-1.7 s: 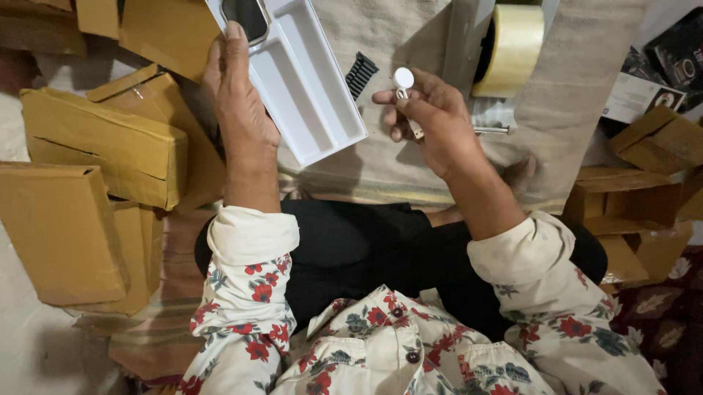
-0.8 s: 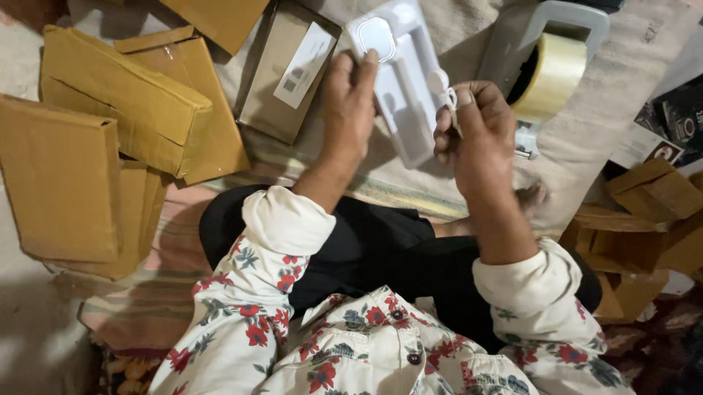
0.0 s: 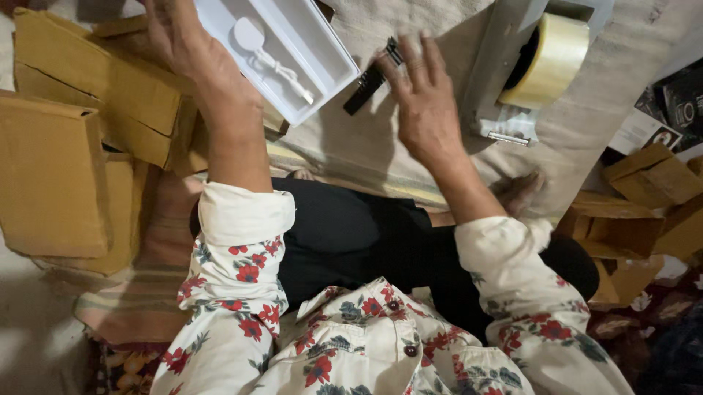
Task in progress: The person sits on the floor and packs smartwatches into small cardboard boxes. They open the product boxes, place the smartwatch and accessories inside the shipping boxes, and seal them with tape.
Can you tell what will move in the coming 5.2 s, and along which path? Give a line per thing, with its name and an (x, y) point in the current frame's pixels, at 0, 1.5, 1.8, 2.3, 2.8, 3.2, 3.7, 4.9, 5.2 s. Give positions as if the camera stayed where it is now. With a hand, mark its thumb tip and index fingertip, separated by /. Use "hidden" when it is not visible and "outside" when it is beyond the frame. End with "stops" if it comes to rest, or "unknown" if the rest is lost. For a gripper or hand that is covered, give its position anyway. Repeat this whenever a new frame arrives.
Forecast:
white plastic tray with smartwatch: (275, 35) (298, 28) (324, 40) (380, 65) (387, 71) (298, 46) (318, 50) (363, 65) (376, 71)
white charging cable: (267, 58) (305, 53) (323, 73) (375, 105) (375, 109) (297, 69) (316, 74) (348, 101) (358, 107)
black ribbed watch strap: (368, 86) (401, 32) (425, 47) (408, 93) (401, 80) (322, 41) (343, 49) (377, 74) (382, 122)
black watch strap with buckle: (390, 53) (390, 53) (390, 53) (390, 53) (390, 53) (390, 53) (390, 53) (400, 79) (392, 77)
left hand: (200, 3)/outside outside outside (345, 20)/(358, 27) (358, 20)/(368, 35) (224, 2)/outside (248, 6)/(261, 8) (324, 1)/(332, 16) (341, 9)/(348, 32)
right hand: (419, 97)/(387, 54) (421, 57)/(432, 21) (430, 62)/(434, 52) (417, 103)/(419, 99) (410, 98)/(417, 89) (424, 77)/(412, 59) (383, 82)/(413, 45) (415, 55)/(425, 38) (390, 75)/(396, 49)

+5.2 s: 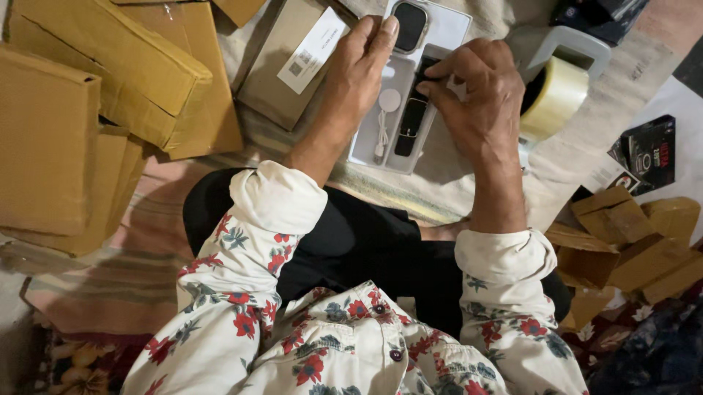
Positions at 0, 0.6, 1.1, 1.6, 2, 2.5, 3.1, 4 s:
white plastic tray with smartwatch: (409, 88) (374, 57) (347, 45) (382, 92) (378, 83) (386, 85) (413, 70) (419, 87)
white charging cable: (384, 118) (359, 90) (330, 84) (350, 122) (347, 116) (365, 118) hidden hidden
black ribbed watch strap: (406, 137) (395, 57) (366, 46) (382, 122) (385, 112) (397, 109) (427, 95) (434, 102)
black watch strap with buckle: (420, 97) (392, 98) (368, 89) (369, 142) (373, 132) (388, 130) (419, 120) (416, 148)
white leaflet with QR codes: (312, 50) hidden hidden hidden hidden (458, 97) (400, 119) (408, 120)
left hand: (392, 23)/(389, 45) outside outside (396, 28)/(377, 46) (380, 12)/(377, 34) (379, 19)/(370, 43) (388, 27)/(389, 48) (396, 36)/(401, 56)
right hand: (424, 94)/(436, 72) (467, 54)/(469, 51) (338, 105)/(328, 88) (373, 99)/(371, 87) (401, 106)/(397, 89) (460, 119)/(459, 113) (408, 133)/(409, 139) (409, 111)/(439, 98)

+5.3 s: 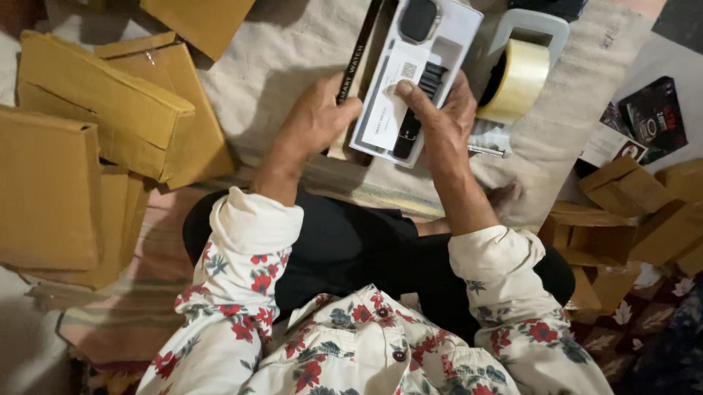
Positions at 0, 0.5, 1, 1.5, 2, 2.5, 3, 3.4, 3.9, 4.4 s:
white plastic tray with smartwatch: (417, 77) (425, 78) (426, 71) (441, 58) hidden hidden hidden hidden hidden hidden
white leaflet with QR codes: (392, 103) (401, 99) (402, 99) (433, 70) hidden hidden hidden hidden hidden hidden
black smartwatch product box: (360, 75) (372, 66) (380, 64) (425, 71) (440, 62) (397, 94) (404, 87) (404, 82) (418, 94) (429, 58)
left hand: (361, 100)/(367, 94) (375, 102)/(382, 62) (369, 92)/(382, 52) (421, 116)/(375, 38) (382, 145)/(413, 55) (336, 36)/outside (378, 76)/(360, 80) (364, 64)/(341, 45) (346, 41)/(317, 9) outside
right hand: (406, 87)/(426, 68) (415, 85)/(431, 68) (413, 92)/(433, 70) (430, 81)/(448, 50) (464, 79)/(423, 61) (428, 81)/(425, 83) (404, 93)/(416, 75) (404, 92)/(406, 80) (396, 105)/(400, 89) (395, 106)/(392, 94)

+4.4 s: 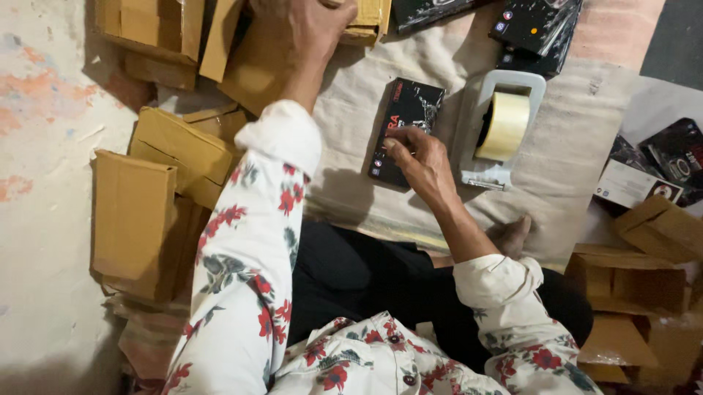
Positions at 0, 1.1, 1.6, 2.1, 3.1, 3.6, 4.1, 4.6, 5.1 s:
black smartwatch product box: (405, 132) (405, 132) (405, 132) (409, 109) (446, 89) (394, 112) (358, 139) (361, 136) hidden
small brown cardboard shipping box: (346, 20) (382, 144) (372, 192) (356, 177) (356, 189) (356, 191) (349, 180) stops
left hand: (362, 8)/outside (295, 128)/(331, 155) (368, 152)/(373, 126) (351, 137)/(347, 141) (350, 135)/(356, 126) (356, 123)/(355, 131) (341, 115)/(342, 119) (346, 115)/(346, 113) (350, 119)/(351, 123)
right hand: (391, 145)/(391, 137) (451, 120)/(462, 100) (408, 133)/(410, 127) (404, 150)/(428, 122) (432, 111)/(452, 105) (380, 145)/(411, 86) (373, 152)/(379, 144) (373, 145)/(378, 133) (388, 136)/(385, 124)

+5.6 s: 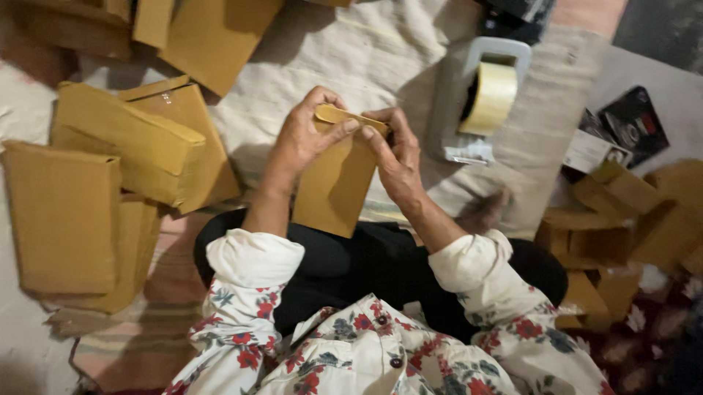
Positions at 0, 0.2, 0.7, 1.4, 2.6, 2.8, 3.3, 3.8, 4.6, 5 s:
small brown cardboard shipping box: (336, 173) (342, 173) (385, 210) (397, 210) (357, 200) (365, 203) (379, 200) (392, 200) (394, 205) (380, 200)
strip of clear tape: hidden hidden (463, 142) (464, 161) (377, 164) (377, 177) (391, 186) (400, 188) (402, 180) (386, 156)
left hand: (356, 125)/(341, 110) (364, 129)/(355, 117) (432, 174)/(435, 158) (433, 176)/(431, 161) (371, 175)/(372, 160) (374, 189)/(364, 158) (385, 203)/(366, 153) (382, 221)/(406, 185) (385, 199)/(421, 168) (397, 168)/(397, 144)
right hand: (367, 131)/(366, 120) (374, 138)/(368, 119) (478, 134)/(483, 140) (463, 161)/(459, 176) (395, 162)/(393, 178) (393, 173)/(389, 191) (393, 189)/(393, 208) (398, 197)/(396, 211) (439, 185)/(433, 165) (387, 171)/(398, 151)

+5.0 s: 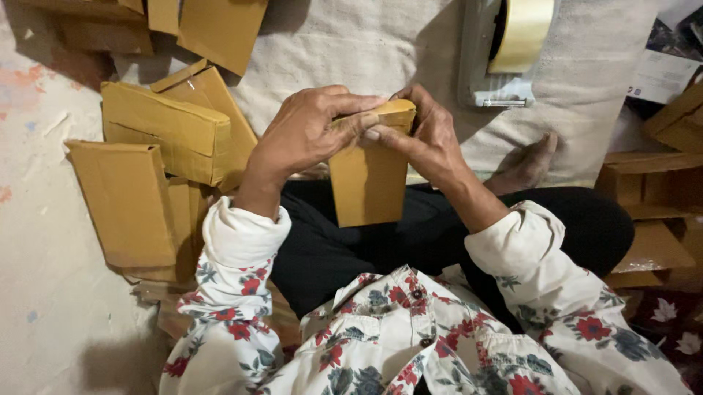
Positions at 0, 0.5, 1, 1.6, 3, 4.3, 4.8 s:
small brown cardboard shipping box: (370, 165) (363, 163) (392, 185) (432, 184) (357, 104) (337, 118) (342, 120)
strip of clear tape: (371, 116) (359, 106) (405, 129) (457, 133) hidden hidden hidden
strip of clear tape: hidden hidden hidden (496, 92) (452, 114) (338, 104) (340, 97)
left hand: (378, 127)/(380, 100) (362, 118)/(357, 97) (412, 143)/(411, 125) (459, 139)/(460, 114) (362, 80)/(340, 45) (340, 124)/(306, 62) (340, 131)/(337, 72)
right hand: (376, 132)/(389, 109) (439, 146)/(441, 136) (517, 84)/(518, 82) (514, 89)/(518, 98) (453, 128)/(446, 140) (342, 111)/(352, 115) (342, 99)/(351, 112)

